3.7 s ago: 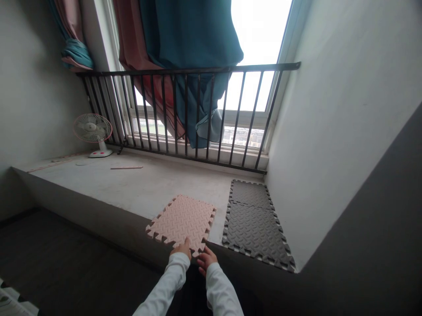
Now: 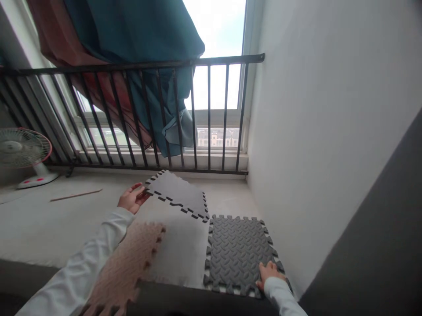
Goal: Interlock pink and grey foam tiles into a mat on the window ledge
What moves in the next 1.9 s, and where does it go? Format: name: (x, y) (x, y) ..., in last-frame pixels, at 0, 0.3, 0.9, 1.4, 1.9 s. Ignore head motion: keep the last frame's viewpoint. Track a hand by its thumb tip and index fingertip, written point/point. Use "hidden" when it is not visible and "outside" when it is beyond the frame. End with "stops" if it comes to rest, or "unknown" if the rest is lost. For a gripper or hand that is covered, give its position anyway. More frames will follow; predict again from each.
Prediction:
grey foam tile: (178, 194) (121, 256) (114, 264) (97, 274) (96, 275)
left hand: (144, 188)/(142, 183) (51, 275)/(49, 269) (132, 293)/(131, 282) (109, 303)/(112, 290) (109, 306)/(113, 295)
right hand: (260, 283)/(260, 263) (258, 277)/(257, 266) (200, 300)/(202, 289) (196, 303)/(199, 294) (197, 303)/(199, 295)

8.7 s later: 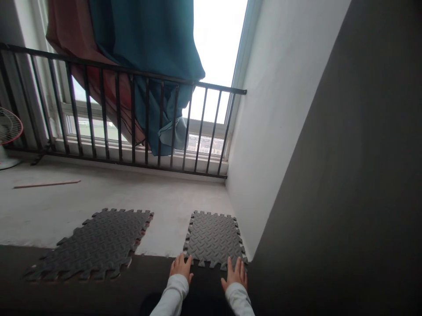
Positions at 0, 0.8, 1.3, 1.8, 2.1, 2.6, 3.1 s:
grey foam tile: (99, 242) (99, 242) (99, 242) (102, 241) (128, 237) (181, 237) (174, 235)
grey foam tile: (214, 237) (217, 229) stops
left hand: (187, 275)/(190, 255) (191, 271)/(193, 258) (175, 263)/(178, 250) (114, 272)/(116, 268) (149, 259)/(152, 250) (208, 270)/(208, 262) (197, 259)/(201, 249)
right hand: (225, 282)/(230, 260) (228, 265)/(226, 249) (227, 263)/(231, 246) stops

